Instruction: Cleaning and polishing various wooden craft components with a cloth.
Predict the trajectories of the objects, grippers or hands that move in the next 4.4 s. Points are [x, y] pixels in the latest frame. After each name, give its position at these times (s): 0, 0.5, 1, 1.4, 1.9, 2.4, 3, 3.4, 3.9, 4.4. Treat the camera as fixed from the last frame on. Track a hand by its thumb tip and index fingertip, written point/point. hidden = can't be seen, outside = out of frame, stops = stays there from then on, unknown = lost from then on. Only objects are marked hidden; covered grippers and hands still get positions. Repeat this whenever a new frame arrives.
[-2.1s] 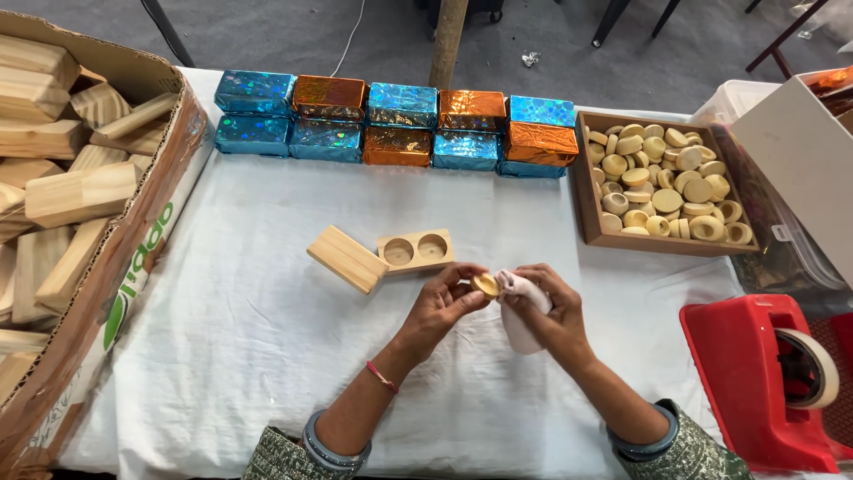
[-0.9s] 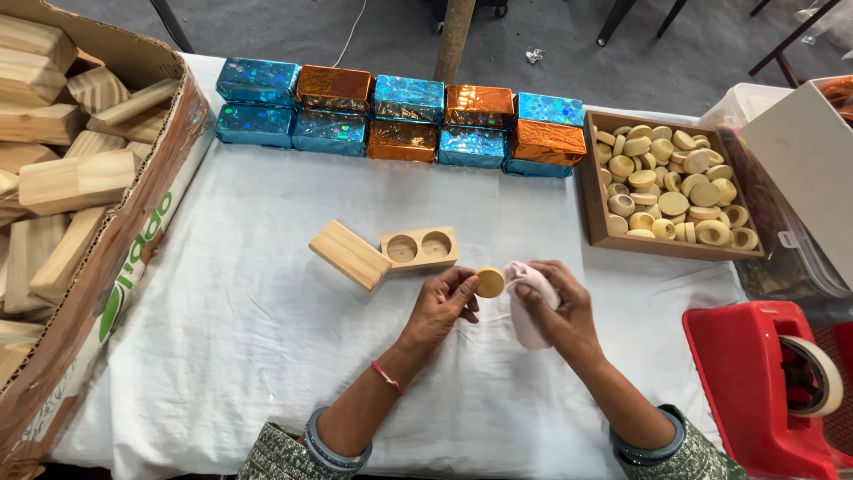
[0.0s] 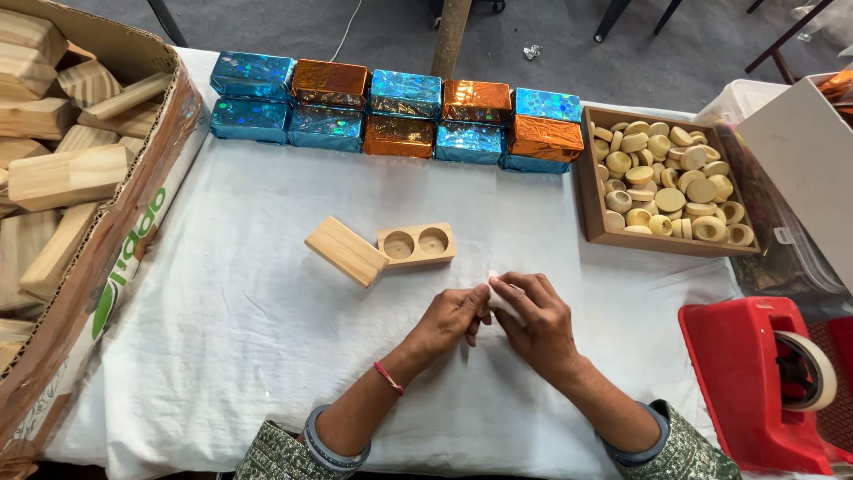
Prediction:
pale pink cloth: [501, 300] [514, 300] [505, 328] [501, 329] [500, 329] [536, 263] hidden hidden hidden hidden
small round wooden cup: [489, 293] [490, 300] [481, 288] [404, 238] [404, 242] [399, 245] [393, 249] stops
left hand: [481, 283]/[489, 318] [497, 301]/[500, 294] [477, 277]/[482, 272] [403, 231]/[400, 223] [404, 240]/[403, 229] [418, 239]/[411, 238] [628, 191]/[637, 179] [632, 170]/[644, 165] [632, 166]/[648, 160] [606, 190]/[615, 179]
right hand: [498, 302]/[498, 276] [504, 303]/[506, 276] [493, 303]/[486, 296] [481, 319]/[484, 306] [478, 322]/[480, 306] [530, 269]/[537, 254] [523, 277]/[528, 260] [526, 279]/[530, 271] [528, 281]/[532, 268] [520, 281]/[531, 251]

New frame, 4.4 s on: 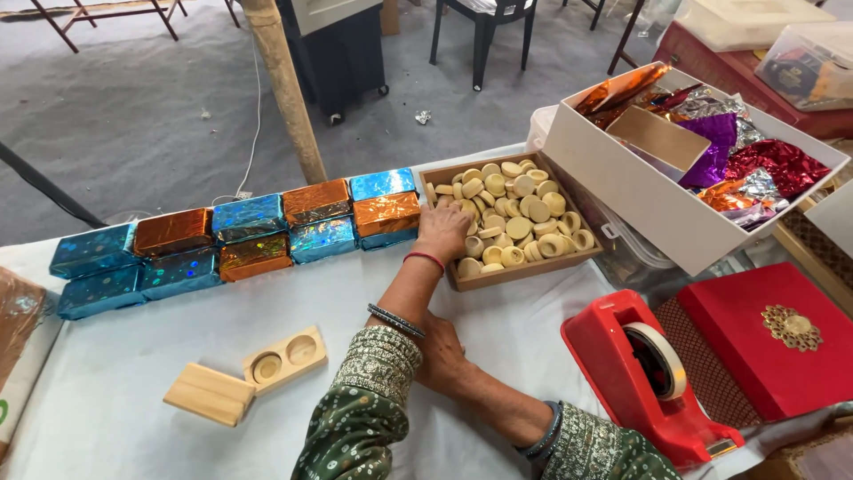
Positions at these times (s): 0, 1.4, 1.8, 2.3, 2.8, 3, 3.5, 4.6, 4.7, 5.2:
pale pink cloth: hidden [367, 363] [371, 355] [357, 374] [389, 375] [379, 353] [373, 358] [366, 355] [368, 354] [397, 378]
small round wooden cup: hidden [351, 351] [363, 346] [353, 337] [349, 336] [352, 340] [369, 349] [364, 340] stops
left hand: [460, 236]/[466, 224] [350, 362]/[356, 334] [357, 347]/[378, 338] [345, 345]/[365, 333] [347, 347]/[352, 320] [341, 340]/[363, 333] [366, 357]/[377, 348] [355, 343]/[378, 335] [358, 345]/[373, 329] [361, 350]/[363, 322]
right hand: [393, 351]/[394, 320] [361, 356]/[348, 332] [368, 355]/[355, 329] [363, 362]/[351, 348] [375, 350]/[361, 346] [371, 353]/[363, 330] [375, 356]/[361, 333] [372, 358]/[361, 343] [373, 359]/[361, 344] [380, 346]/[370, 350]

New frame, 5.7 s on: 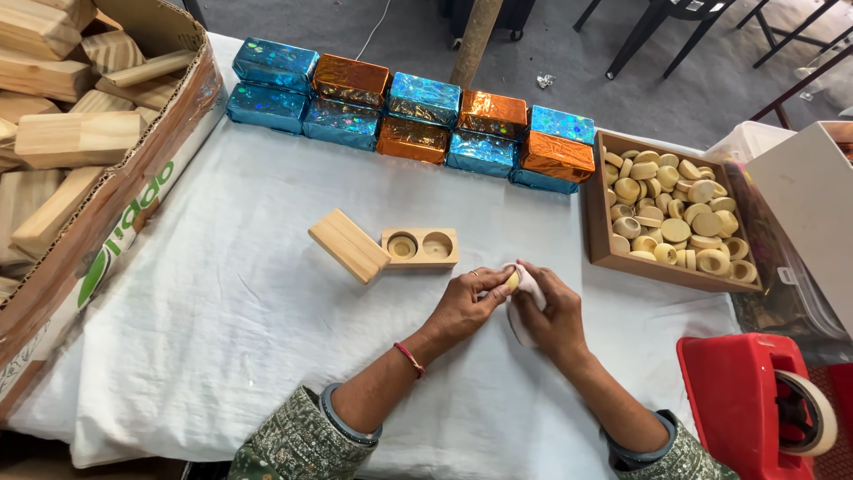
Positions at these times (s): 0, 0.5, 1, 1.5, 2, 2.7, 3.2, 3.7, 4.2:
pale pink cloth: [528, 293] [532, 294] [523, 283] [518, 313] [533, 297] [529, 297] [523, 289] [511, 296] [516, 278]
small round wooden cup: [512, 280] [516, 282] [495, 271] [505, 271] [503, 273] [512, 282] [499, 269] [493, 274] [488, 272]
left hand: [508, 284]/[517, 275] [512, 288]/[521, 277] [489, 266]/[504, 266] [504, 282]/[510, 260] [495, 267]/[504, 266] [511, 288]/[505, 288] [499, 274]/[495, 280] [494, 278]/[486, 282] [487, 271]/[482, 277]
right hand: [522, 290]/[522, 259] [523, 287]/[522, 265] [520, 291]/[526, 270] [511, 293]/[506, 282] [527, 279]/[528, 259] [523, 290]/[522, 265] [521, 292]/[522, 269] [514, 301]/[514, 287] [528, 294]/[526, 293]

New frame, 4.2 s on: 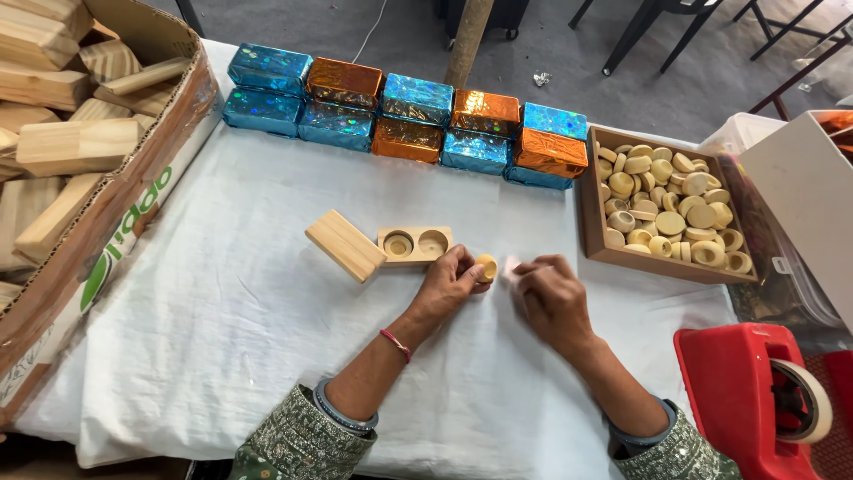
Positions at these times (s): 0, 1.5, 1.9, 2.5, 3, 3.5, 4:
pale pink cloth: [512, 273] [509, 310] [540, 262] [563, 277] stops
small round wooden cup: [484, 268] [440, 241] [427, 241] [427, 241] [427, 241] hidden hidden
wooden box with swivel lid: [381, 245] [381, 245] [381, 245] [371, 244] [405, 233] [419, 243] [413, 253]
left hand: [483, 267]/[478, 273] [437, 238]/[439, 233] [326, 183]/[327, 174] [335, 201]/[317, 218] [403, 221]/[379, 193] [415, 268]/[408, 220] [390, 279]/[388, 231]
right hand: [523, 289]/[522, 288] [498, 290]/[499, 271] [535, 258]/[537, 245] [447, 267]/[462, 215] [441, 266]/[456, 212] [436, 270]/[449, 208] [435, 283]/[443, 233]

